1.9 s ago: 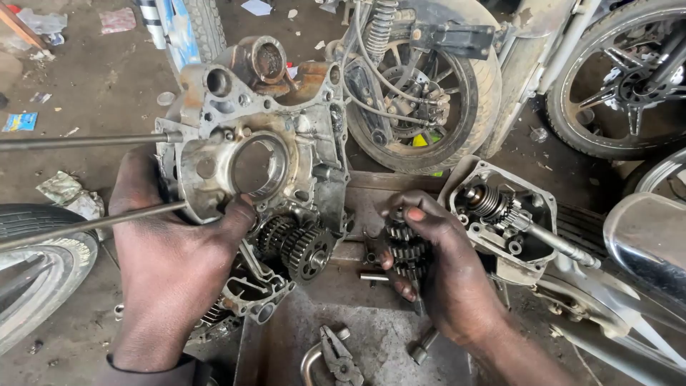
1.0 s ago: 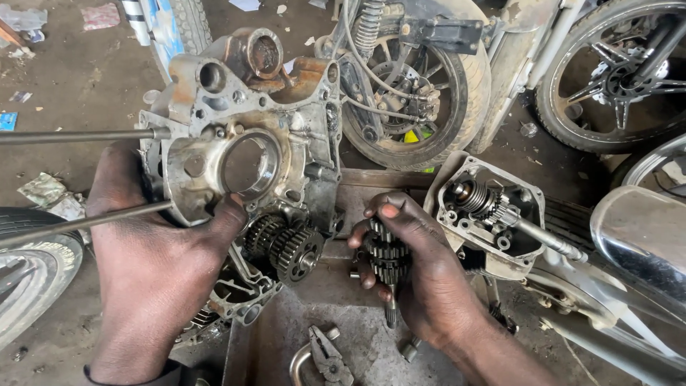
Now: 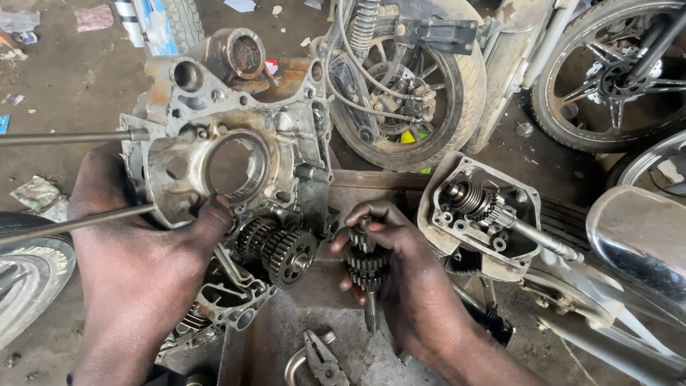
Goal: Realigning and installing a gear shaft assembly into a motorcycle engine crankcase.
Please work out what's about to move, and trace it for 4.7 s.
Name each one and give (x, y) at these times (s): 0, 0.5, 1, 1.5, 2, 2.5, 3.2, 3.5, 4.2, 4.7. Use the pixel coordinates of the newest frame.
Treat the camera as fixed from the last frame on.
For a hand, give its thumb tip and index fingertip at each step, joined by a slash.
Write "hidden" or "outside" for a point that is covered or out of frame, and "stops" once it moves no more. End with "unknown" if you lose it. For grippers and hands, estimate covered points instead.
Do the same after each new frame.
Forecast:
splined transmission shaft with gears: (368, 268) (353, 258) (323, 277) (316, 253) (306, 248) (292, 245) (285, 243) (281, 249) (283, 242) (283, 234)
small steel pinion gear: (362, 237) (332, 212) (295, 247) (287, 224) (262, 230) (253, 231) (247, 227) (243, 236) (247, 231) hidden
left hand: (222, 196)/(170, 163) (223, 195)/(173, 159) (236, 186)/(178, 157) (228, 191)/(176, 158) (232, 169)/(175, 130) (228, 169)/(173, 129) (216, 171)/(166, 157) (222, 170)/(170, 137) (218, 173)/(169, 137) (223, 172)/(170, 129)
right hand: (369, 231)/(355, 224) (343, 253)/(342, 211) (346, 281)/(309, 237) (331, 282)/(328, 233) (323, 275)/(308, 233) (314, 259)/(300, 223) (305, 259)/(294, 223) (302, 262)/(291, 230) (302, 248)/(290, 221) (297, 237)/(287, 216)

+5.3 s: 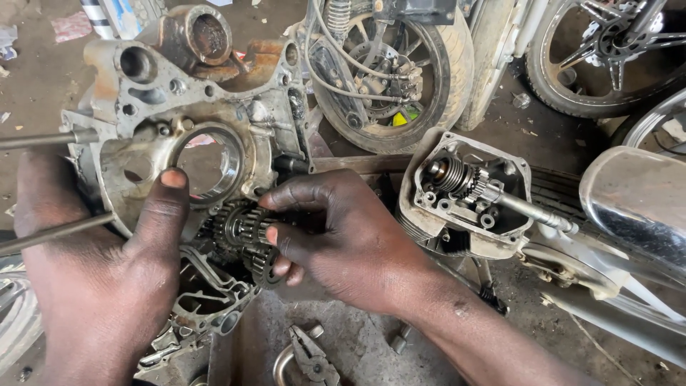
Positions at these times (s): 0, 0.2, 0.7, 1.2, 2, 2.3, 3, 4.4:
aluminium crankcase half with long studs: (202, 165) (202, 165) (201, 166) (213, 162) (225, 167) (229, 167) (223, 166) (222, 169)
splined transmission shaft with gears: (249, 226) (249, 229) (245, 233) (243, 240) (251, 242) (257, 239) (259, 233) (268, 244)
left hand: (169, 167)/(108, 119) (170, 167)/(105, 110) (167, 168)/(106, 119) (182, 172)/(116, 118) (195, 182)/(139, 134) (204, 187)/(138, 138) stops
right hand: (264, 232)/(255, 220) (264, 231)/(255, 215) (258, 232)/(247, 225) (258, 247)/(246, 220) (265, 260)/(252, 232) (269, 248)/(258, 219) (291, 249)/(272, 214) (267, 271)/(263, 219)

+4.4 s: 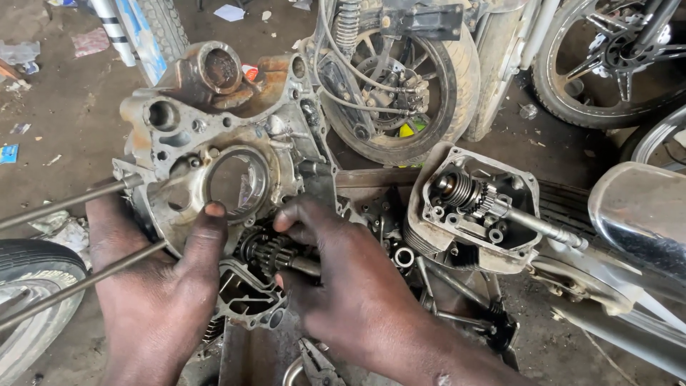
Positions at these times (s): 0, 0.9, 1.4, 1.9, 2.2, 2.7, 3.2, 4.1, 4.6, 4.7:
aluminium crankcase half with long studs: (236, 182) (233, 186) (248, 185) (244, 184) (249, 179) (235, 181) (235, 180) (234, 183) stops
splined transmission shaft with gears: (278, 255) (275, 258) (280, 281) (281, 269) (287, 241) (277, 259) (281, 246) (291, 243) (354, 244) (370, 279)
left hand: (214, 199)/(157, 155) (208, 206)/(156, 165) (222, 216)/(169, 181) (221, 222)/(161, 183) (226, 219)/(167, 180) (213, 212)/(157, 182) (211, 209)/(161, 168) (215, 206)/(162, 170) (206, 205)/(163, 166) (204, 205)/(164, 167)
right hand: (277, 281)/(274, 230) (273, 279)/(296, 273) (284, 296)/(302, 283) (274, 294)/(291, 317) (291, 264)/(306, 257) (270, 281)/(300, 282) (271, 282)/(295, 253) (305, 247)/(347, 291) (343, 313)/(332, 288) (330, 326)/(320, 306)

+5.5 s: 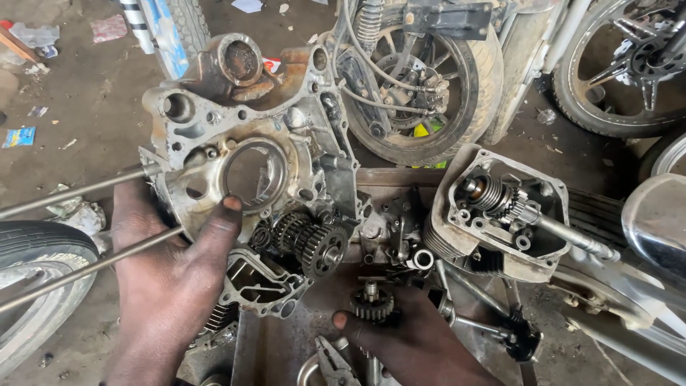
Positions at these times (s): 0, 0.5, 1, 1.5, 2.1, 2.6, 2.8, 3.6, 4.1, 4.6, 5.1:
aluminium crankcase half with long studs: (257, 176) (255, 175) (254, 177) (254, 184) (267, 184) (261, 185) (263, 184) (263, 187) (256, 184) (244, 190) (240, 195)
splined transmission shaft with gears: (372, 320) (370, 320) (357, 314) (361, 324) (364, 335) stops
small steel pinion gear: hidden hidden hidden hidden hidden hidden hidden (276, 255) (298, 238) (374, 222) hidden
left hand: (232, 197)/(189, 155) (230, 195)/(187, 159) (232, 198)/(191, 163) (240, 209)/(188, 180) (255, 217)/(199, 189) (250, 219)/(197, 195) (251, 220)/(198, 193) (248, 219)/(192, 194) (235, 212)/(187, 183) (215, 208)/(179, 173) (205, 207)/(177, 184)
right hand: (337, 318)/(326, 290) (344, 316)/(351, 286) (325, 317)/(343, 297) (279, 256)/(282, 232) (284, 256)/(274, 239) (288, 255)/(273, 230) (288, 259)/(278, 238) (279, 270)/(272, 245) (296, 257)/(287, 238) (389, 220)/(369, 210) (346, 226)/(354, 218)

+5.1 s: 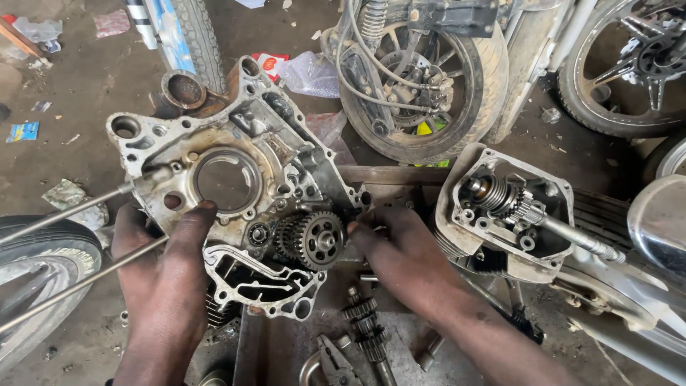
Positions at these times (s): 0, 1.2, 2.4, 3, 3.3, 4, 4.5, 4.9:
aluminium crankcase half with long studs: (242, 193) (234, 205) (231, 182) (287, 183) (299, 187) (309, 184) (294, 195) (291, 193)
left hand: (207, 204)/(179, 181) (184, 216)/(175, 209) (190, 223)/(211, 193) (253, 230)/(262, 201) (263, 233)/(274, 205) (252, 214)/(274, 220) (201, 280)/(196, 283) (166, 237)/(179, 234)
right hand: (349, 224)/(357, 217) (351, 226)/(339, 243) (338, 201)/(355, 233) (389, 189)/(404, 176) (386, 187)/(405, 194) (412, 166)/(429, 211) (406, 204)/(410, 220) (399, 204)/(398, 223)

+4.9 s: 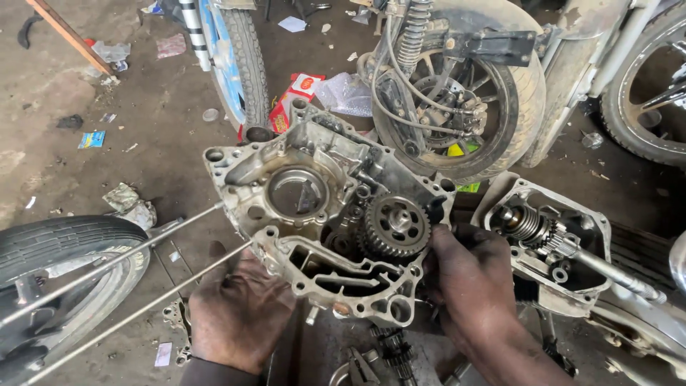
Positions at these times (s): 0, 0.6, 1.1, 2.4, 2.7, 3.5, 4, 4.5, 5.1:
aluminium crankcase half with long studs: (332, 212) (325, 236) (370, 258) (306, 230) (306, 230) (324, 230) stops
small steel pinion gear: hidden hidden hidden hidden hidden hidden (452, 268) (420, 251) (403, 251)
left hand: (219, 244)/(231, 242) (230, 314)/(250, 281) (299, 228)/(320, 198) (225, 217)/(264, 206) (226, 217)/(260, 213) (261, 270)/(258, 288) (380, 265)/(376, 305) (426, 275)/(418, 238) (411, 264)/(388, 246)
right hand: (431, 228)/(429, 246) (433, 224)/(435, 249) (450, 212)/(468, 247) (394, 240)/(390, 237) (385, 239)/(379, 240) (402, 234)/(399, 236) (445, 228)/(435, 237) (495, 231)/(419, 227) (428, 264)/(403, 221)

